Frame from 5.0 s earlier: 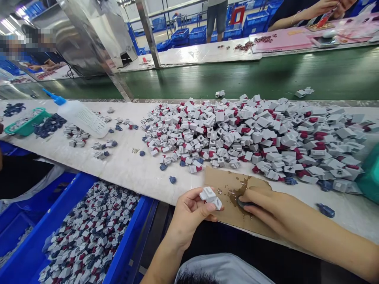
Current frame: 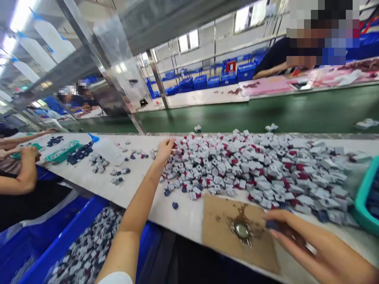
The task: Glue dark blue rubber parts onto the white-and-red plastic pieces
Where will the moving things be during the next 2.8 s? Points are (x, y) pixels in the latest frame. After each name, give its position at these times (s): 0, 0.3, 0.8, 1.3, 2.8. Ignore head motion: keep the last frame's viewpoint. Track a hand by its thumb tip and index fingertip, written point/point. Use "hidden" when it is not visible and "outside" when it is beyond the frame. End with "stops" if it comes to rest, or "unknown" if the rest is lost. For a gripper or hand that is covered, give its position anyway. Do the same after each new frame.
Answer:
white-and-red plastic piece: (172, 144) (192, 175) (204, 212) (202, 221) (221, 226)
dark blue rubber part: (272, 225) (260, 228) (246, 233) (238, 231) (234, 226)
left hand: (176, 138)/(178, 141) (195, 178)/(192, 165) (204, 215)/(204, 202) (194, 213)/(208, 224) (230, 233)/(224, 223)
right hand: (270, 235)/(260, 225) (256, 231)/(249, 225) (244, 235)/(245, 235) (244, 231)/(243, 235) (231, 199)/(226, 204)

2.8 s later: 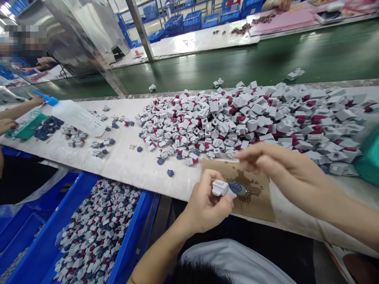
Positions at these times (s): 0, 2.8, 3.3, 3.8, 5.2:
white-and-red plastic piece: hidden hidden hidden (210, 99) (204, 185)
right hand: (243, 162)/(231, 167) (149, 93)/(151, 90) (176, 76)/(177, 73) (210, 104)/(201, 98) unknown

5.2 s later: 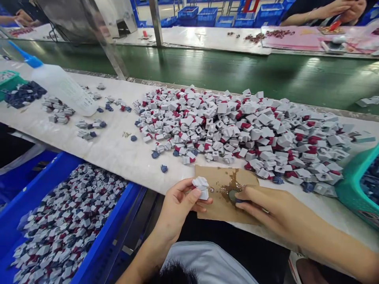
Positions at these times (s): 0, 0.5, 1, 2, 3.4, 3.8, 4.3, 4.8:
white-and-red plastic piece: (201, 187) (196, 189) (208, 192) (222, 194) (84, 184) hidden hidden hidden
dark blue rubber part: hidden (239, 199) (248, 197) (235, 201) (94, 191) hidden hidden hidden
white-and-red plastic piece: hidden hidden hidden (282, 79) (282, 79) (282, 79) (269, 75) (317, 49)
left hand: (205, 187)/(204, 181) (199, 188)/(199, 184) (210, 193)/(212, 183) (229, 196)/(223, 190) (92, 176)/(96, 173) (146, 108)/(146, 83) (288, 74)/(280, 71) (326, 59)/(304, 63)

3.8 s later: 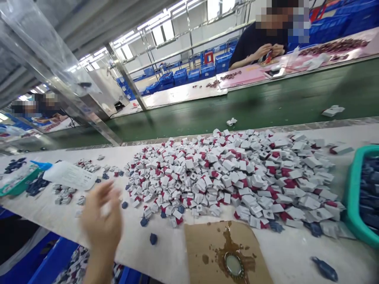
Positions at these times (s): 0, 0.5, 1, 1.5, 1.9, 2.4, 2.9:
white-and-red plastic piece: (232, 121) (227, 119) (229, 124) (174, 277) (191, 264) (206, 275) (216, 274)
dark blue rubber part: hidden hidden outside (242, 269) (238, 268) outside outside
left hand: (119, 195)/(117, 176) (241, 116)/(235, 114) (240, 128)/(232, 126) (172, 274)/(182, 245) (194, 279)/(189, 251) outside/(199, 270) outside/(211, 270)

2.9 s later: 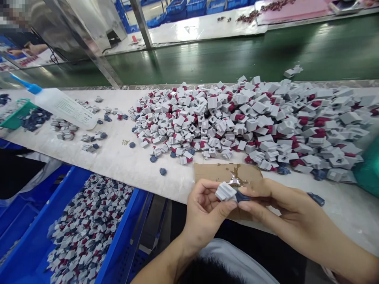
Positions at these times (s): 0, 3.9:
left hand: (238, 202)/(224, 188) (197, 156)/(194, 152)
right hand: (243, 201)/(244, 203) (295, 196)/(273, 187)

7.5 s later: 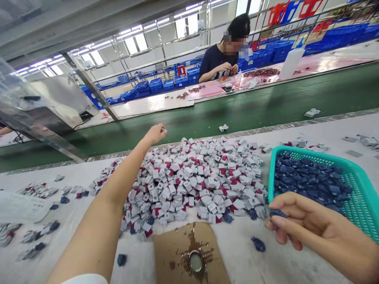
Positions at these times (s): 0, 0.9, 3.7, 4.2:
white-and-red plastic piece: (164, 130) outside hidden hidden
dark blue rubber part: (277, 214) (190, 270) hidden hidden
left hand: (167, 130)/(166, 130) outside/(154, 279) (125, 250)/(130, 250) unknown
right hand: (270, 216)/(267, 212) (187, 281)/(196, 272) unknown

